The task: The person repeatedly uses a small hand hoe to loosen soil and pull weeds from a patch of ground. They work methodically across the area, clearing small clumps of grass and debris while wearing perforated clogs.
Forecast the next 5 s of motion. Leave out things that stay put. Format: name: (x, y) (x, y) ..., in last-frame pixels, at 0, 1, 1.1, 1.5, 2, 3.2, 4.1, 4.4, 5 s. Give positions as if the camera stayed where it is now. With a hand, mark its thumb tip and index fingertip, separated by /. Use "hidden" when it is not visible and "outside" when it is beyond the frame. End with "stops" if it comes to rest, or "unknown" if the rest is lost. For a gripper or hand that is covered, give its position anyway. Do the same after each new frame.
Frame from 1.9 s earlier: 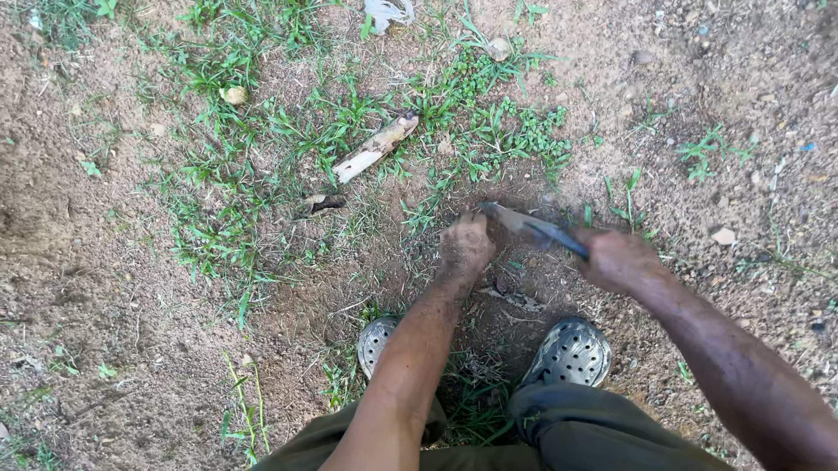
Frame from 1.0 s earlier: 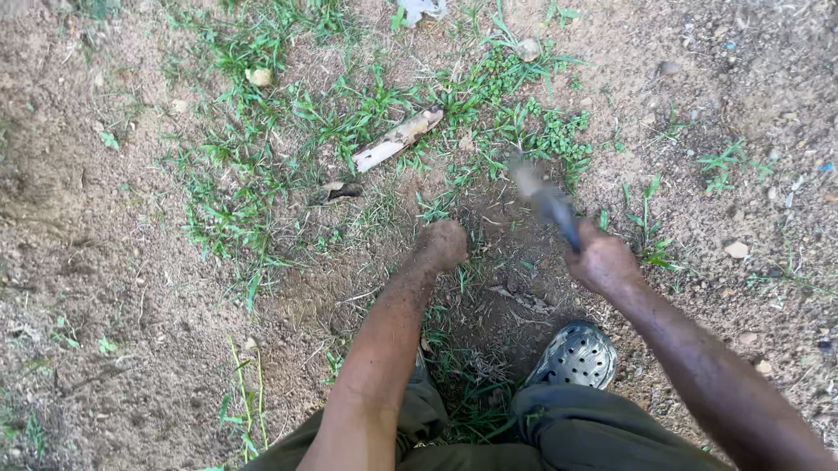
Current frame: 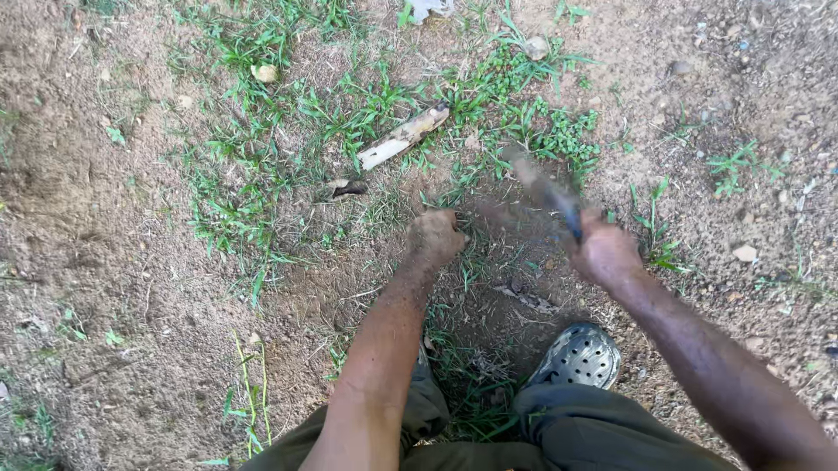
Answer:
small metal hand trowel with dark handle: (551, 194) (540, 177) (512, 234) (533, 184) (508, 270) (524, 214) (516, 274) (478, 238) (538, 189)
left hand: (460, 240)/(452, 230) (455, 244)/(449, 242) (453, 245)/(446, 243) (453, 252)/(449, 251) (446, 259)/(437, 254) (435, 251)/(425, 243) (427, 250)/(426, 252) (415, 264)/(412, 258) (423, 231)/(427, 216)
right hand: (568, 244)/(580, 231) (562, 236)/(564, 222) (567, 245)/(560, 227) (557, 248)/(553, 234) (571, 276)/(556, 270) (569, 257)/(556, 241) (577, 264)/(558, 260) (536, 247)/(532, 239) (576, 233)/(587, 222)

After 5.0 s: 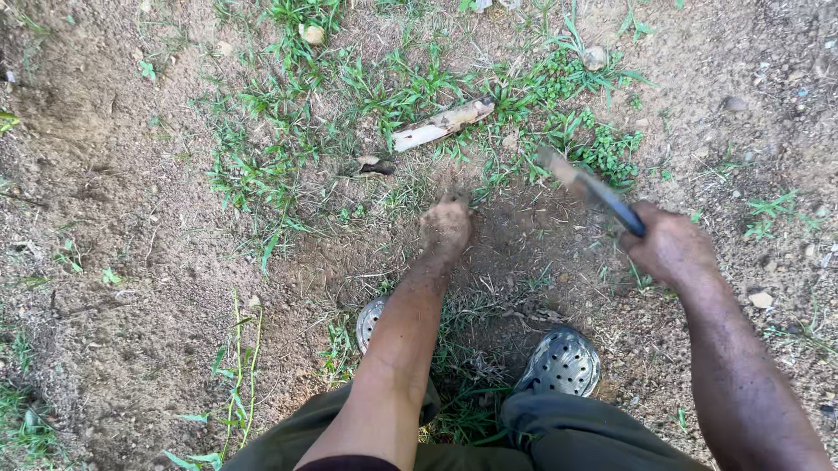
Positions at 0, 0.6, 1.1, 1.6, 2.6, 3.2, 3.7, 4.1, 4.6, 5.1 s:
small metal hand trowel with dark handle: (589, 187) (533, 207) (524, 213) (530, 208) (530, 210) (524, 220) (504, 250) (545, 205) (536, 213) (532, 215)
left hand: (463, 211)/(468, 198) (463, 267)/(465, 260) (477, 217)/(472, 186) (471, 212)/(464, 196) (466, 218)/(458, 200) (458, 224)/(451, 196) (444, 217)/(446, 197) (447, 216)/(449, 204) (469, 211)/(471, 199) (463, 203)/(466, 194)
right hand: (619, 235)/(631, 227) (572, 240)/(575, 226) (564, 247)/(567, 239) (574, 246)/(577, 229) (565, 253)/(570, 234) (565, 265)/(561, 247) (550, 265)/(546, 259) (592, 247)/(589, 234) (571, 259)/(578, 242) (574, 246)/(576, 235)

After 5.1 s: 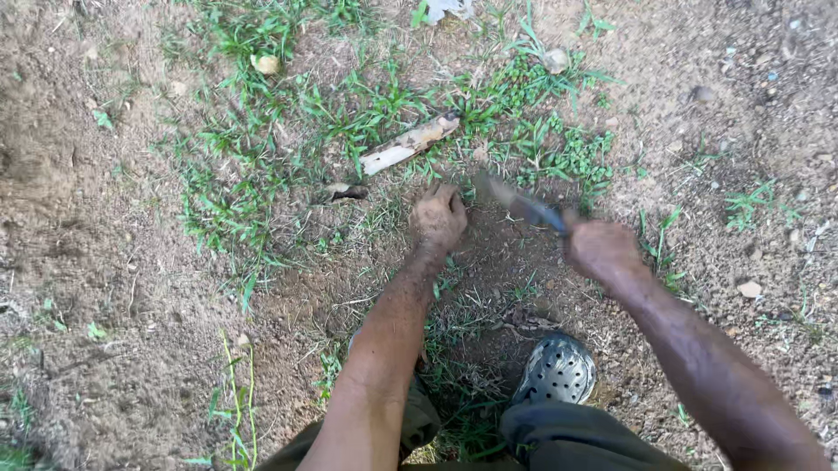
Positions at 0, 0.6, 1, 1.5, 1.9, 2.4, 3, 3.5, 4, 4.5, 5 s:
small metal hand trowel with dark handle: (528, 207) (509, 222) (502, 203) (513, 187) (494, 230) (490, 251) (476, 275) (528, 235) (592, 193) (633, 183) (707, 206)
left hand: (455, 202)/(458, 192) (435, 191)/(437, 177) (418, 195)/(422, 181) (416, 211)/(421, 198) (416, 212)/(416, 198) (412, 210)/(412, 198) (390, 205)/(393, 197) (443, 205)/(444, 199) (463, 198)/(463, 191) (510, 218)/(510, 206) (563, 252)/(576, 233)
right hand: (574, 235)/(574, 223) (552, 231)/(551, 215) (563, 217)/(558, 205) (560, 221)/(553, 205) (549, 235)/(538, 224) (541, 253)/(538, 247) (528, 270)/(513, 265) (585, 261)/(572, 242) (618, 251)/(627, 244) (644, 251)/(653, 238) (708, 281)/(720, 266)

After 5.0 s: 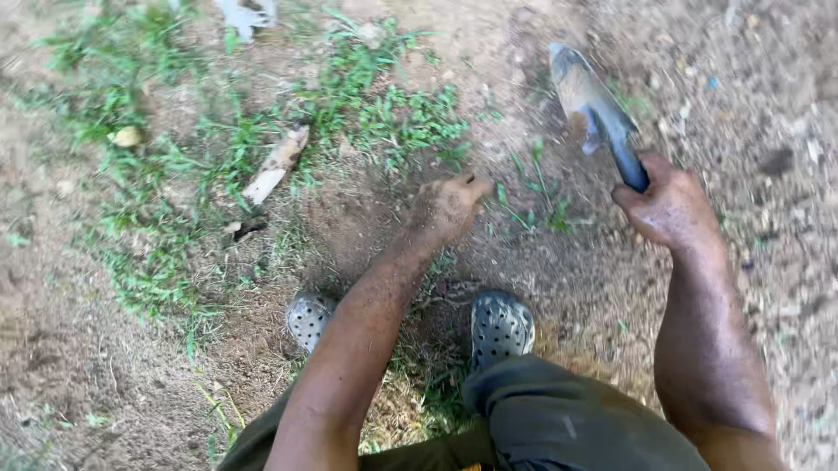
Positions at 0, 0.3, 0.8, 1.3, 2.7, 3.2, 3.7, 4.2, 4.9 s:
small metal hand trowel with dark handle: (598, 114) (628, 177) (550, 237) (517, 233) (567, 184) (585, 124) (577, 107) (636, 102) (617, 96)
small leafy green weed: (634, 105) (634, 105) (634, 105) (634, 105) (556, 133) hidden hidden hidden hidden
left hand: (479, 208)/(487, 185) (485, 205)/(506, 190) (463, 170)/(480, 164) (438, 238)/(446, 232) (548, 139)/(550, 137) (449, 185)/(455, 167) (439, 139)/(440, 133) stops
right hand: (622, 189)/(631, 170) (639, 251)/(651, 234) (567, 300)/(571, 290) (543, 279)/(550, 266) (588, 233)/(592, 222) (585, 201)/(593, 188) (557, 186)/(581, 151) (586, 184)/(627, 145) (588, 185)/(624, 138)

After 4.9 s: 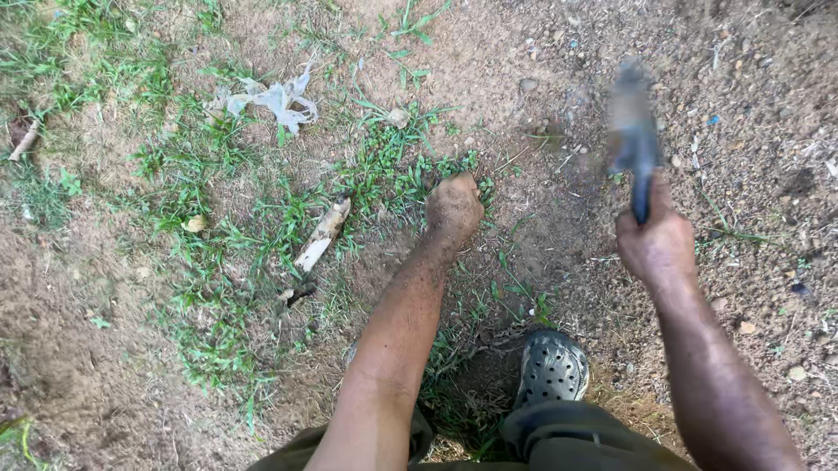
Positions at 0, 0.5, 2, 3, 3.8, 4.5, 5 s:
small metal hand trowel with dark handle: (636, 137) (623, 148) (530, 201) (512, 225) (519, 232) stops
left hand: (472, 197)/(472, 191) (471, 198)/(471, 193) (472, 203)/(469, 199) (455, 207)/(455, 204) (459, 215)/(463, 208) (474, 215)/(477, 217) (474, 223)/(475, 221)
right hand: (623, 220)/(650, 173) (610, 227)/(621, 188) (568, 251)/(575, 207) (555, 263)/(558, 219) (557, 277)/(556, 235) (556, 274)/(559, 234) (559, 272)/(564, 238)

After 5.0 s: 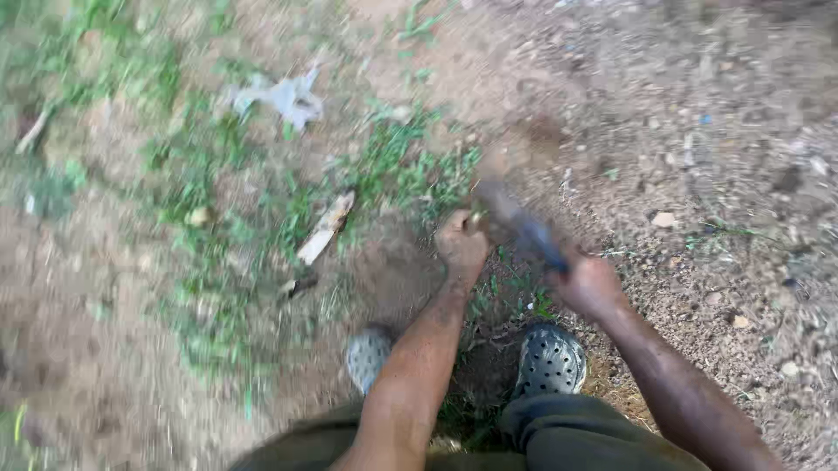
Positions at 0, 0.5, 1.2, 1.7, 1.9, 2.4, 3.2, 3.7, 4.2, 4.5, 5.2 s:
small metal hand trowel with dark handle: (522, 225) (533, 218) (544, 149) (532, 159) (518, 175) (535, 183) (508, 190) (503, 206) (501, 211) (495, 223) (496, 214)
left hand: (473, 217)/(474, 215) (492, 278)/(485, 272) (454, 195)/(451, 194) (447, 207)/(451, 207) (449, 202)/(448, 206) (472, 200)/(451, 167) (459, 191)/(460, 191) (459, 195)/(460, 197) (458, 201)/(459, 200) (458, 203)/(454, 204) (445, 209)/(442, 208)
right hand: (556, 266)/(561, 232) (559, 264)/(561, 226) (553, 213)/(558, 175) (552, 218)/(556, 178) (549, 221)/(552, 183) (562, 243)/(569, 196) (541, 229)/(539, 196) (534, 237)/(529, 203) (535, 247)/(531, 205) (524, 256)/(516, 217) (526, 246)/(515, 212)

